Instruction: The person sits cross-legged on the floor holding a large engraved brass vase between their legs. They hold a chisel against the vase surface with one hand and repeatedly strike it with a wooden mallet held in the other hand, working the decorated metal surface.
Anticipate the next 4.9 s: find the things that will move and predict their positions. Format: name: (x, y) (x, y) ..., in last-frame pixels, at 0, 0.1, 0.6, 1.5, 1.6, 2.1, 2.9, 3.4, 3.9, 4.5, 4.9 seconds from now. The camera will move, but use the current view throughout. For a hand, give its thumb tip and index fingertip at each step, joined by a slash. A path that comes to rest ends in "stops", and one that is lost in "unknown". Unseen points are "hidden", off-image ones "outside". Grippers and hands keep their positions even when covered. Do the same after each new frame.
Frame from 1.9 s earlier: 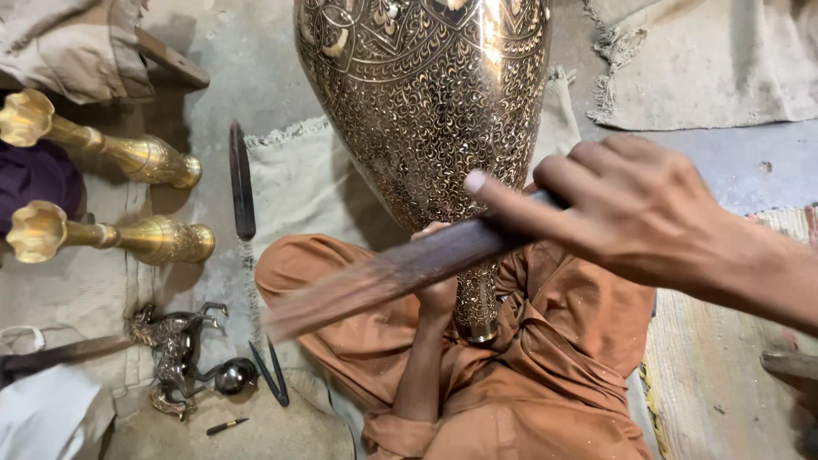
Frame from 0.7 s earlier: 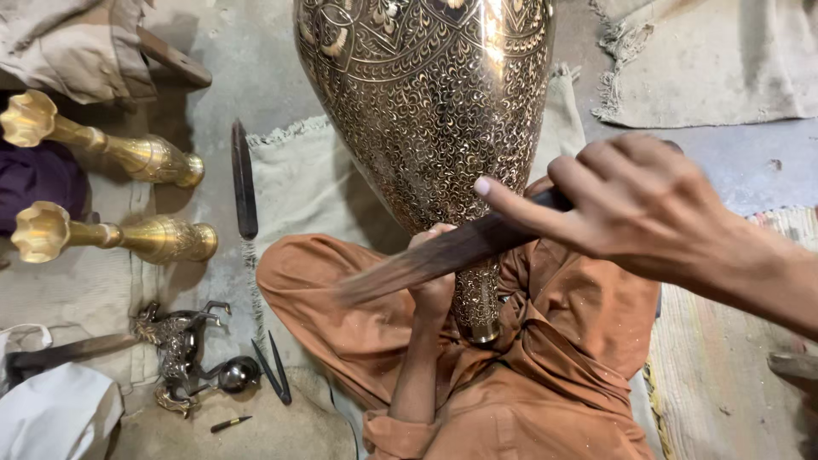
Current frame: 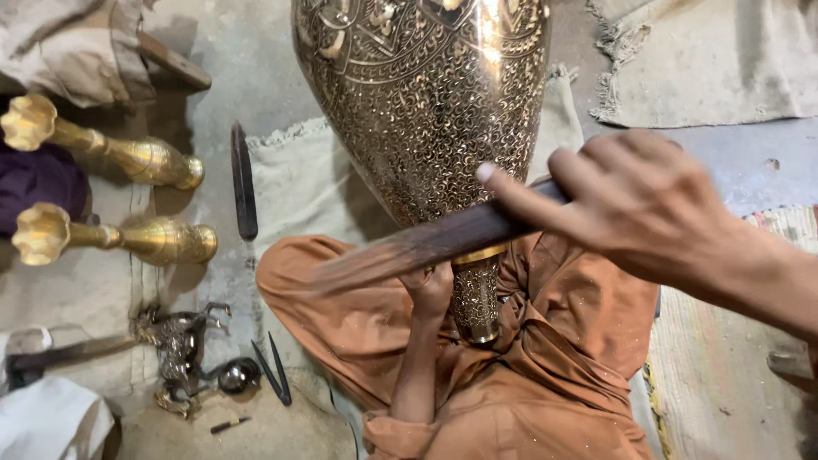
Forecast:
wooden mallet stick: (454, 238) (394, 253) (465, 241) (463, 236) (439, 247) (564, 161) (560, 185) (505, 226) (539, 172) (541, 195) (514, 220)
small metal chisel: hidden hidden hidden hidden hidden (433, 245) (455, 230) (455, 225) (455, 220) (456, 221) hidden
left hand: (447, 241)/(439, 230) (449, 240)/(444, 230) (450, 243)/(438, 219) (451, 246)/(447, 224) (452, 250)/(450, 224) (444, 244)/(429, 240) (461, 235)/(460, 220) (456, 241)/(457, 230) (459, 228)/(461, 215) (454, 233)/(455, 218) (450, 237)/(451, 222)
right hand: (557, 197)/(500, 178) (546, 204)/(498, 167) (545, 194)/(489, 170) (543, 204)/(503, 176) (549, 209)/(507, 178) (641, 193)/(638, 147) (629, 204)/(632, 161) (609, 228)/(597, 190) (649, 186)/(621, 153) (605, 226)/(618, 167) (627, 209)/(580, 175)

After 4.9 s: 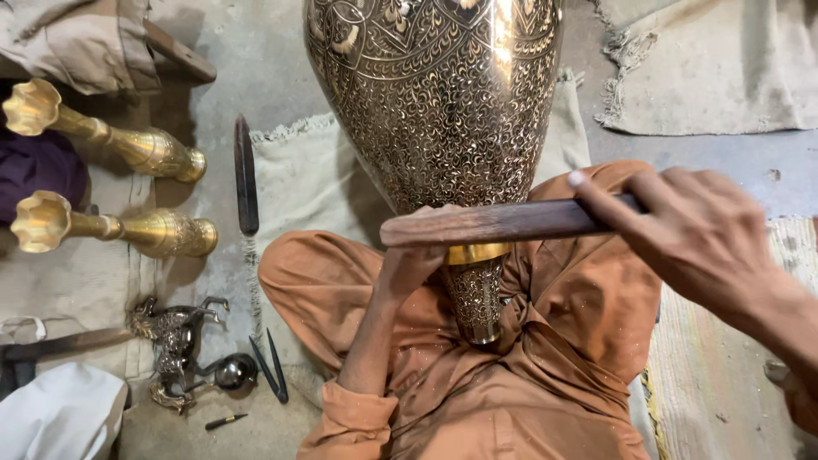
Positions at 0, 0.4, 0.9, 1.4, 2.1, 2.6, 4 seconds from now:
wooden mallet stick: (518, 222) (500, 226) (501, 225) (489, 217) (507, 212) (494, 215) (541, 171)
left hand: (453, 238)/(454, 222) (453, 238)/(454, 224) (444, 240)/(448, 221) (447, 236)/(455, 226) (450, 237)/(451, 228) (447, 234)/(453, 228) (454, 217)/(442, 213)
right hand: (631, 213)/(586, 178) (597, 224)/(590, 169) (603, 215)/(574, 183) (596, 222)/(578, 176) (592, 217)/(595, 161) (596, 206)/(573, 177) (635, 183)/(604, 145)

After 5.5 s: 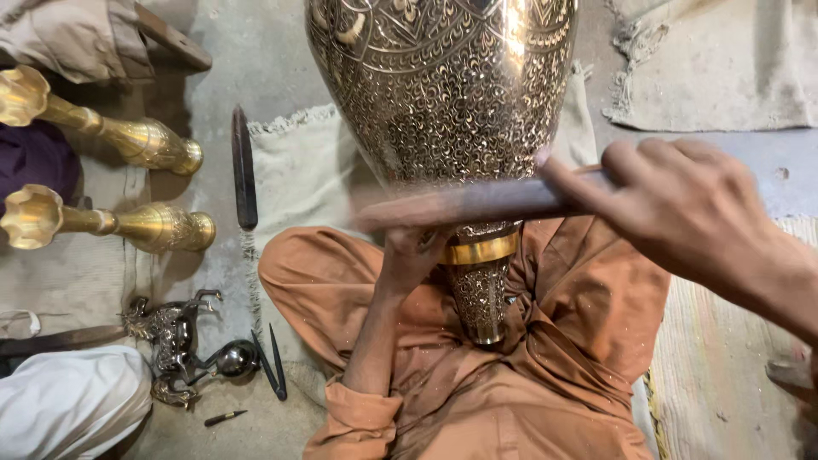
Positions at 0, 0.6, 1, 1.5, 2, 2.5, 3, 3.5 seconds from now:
wooden mallet stick: (492, 201) (462, 199) (483, 209) (491, 209) (459, 203) (461, 196) (481, 212) (465, 161)
right hand: (604, 181)/(559, 150) (605, 200)/(574, 145) (604, 184)/(554, 158) (608, 179)/(564, 148) (598, 201)/(566, 147) (598, 192)/(563, 150) (576, 197)/(533, 161) (564, 199)/(539, 158)

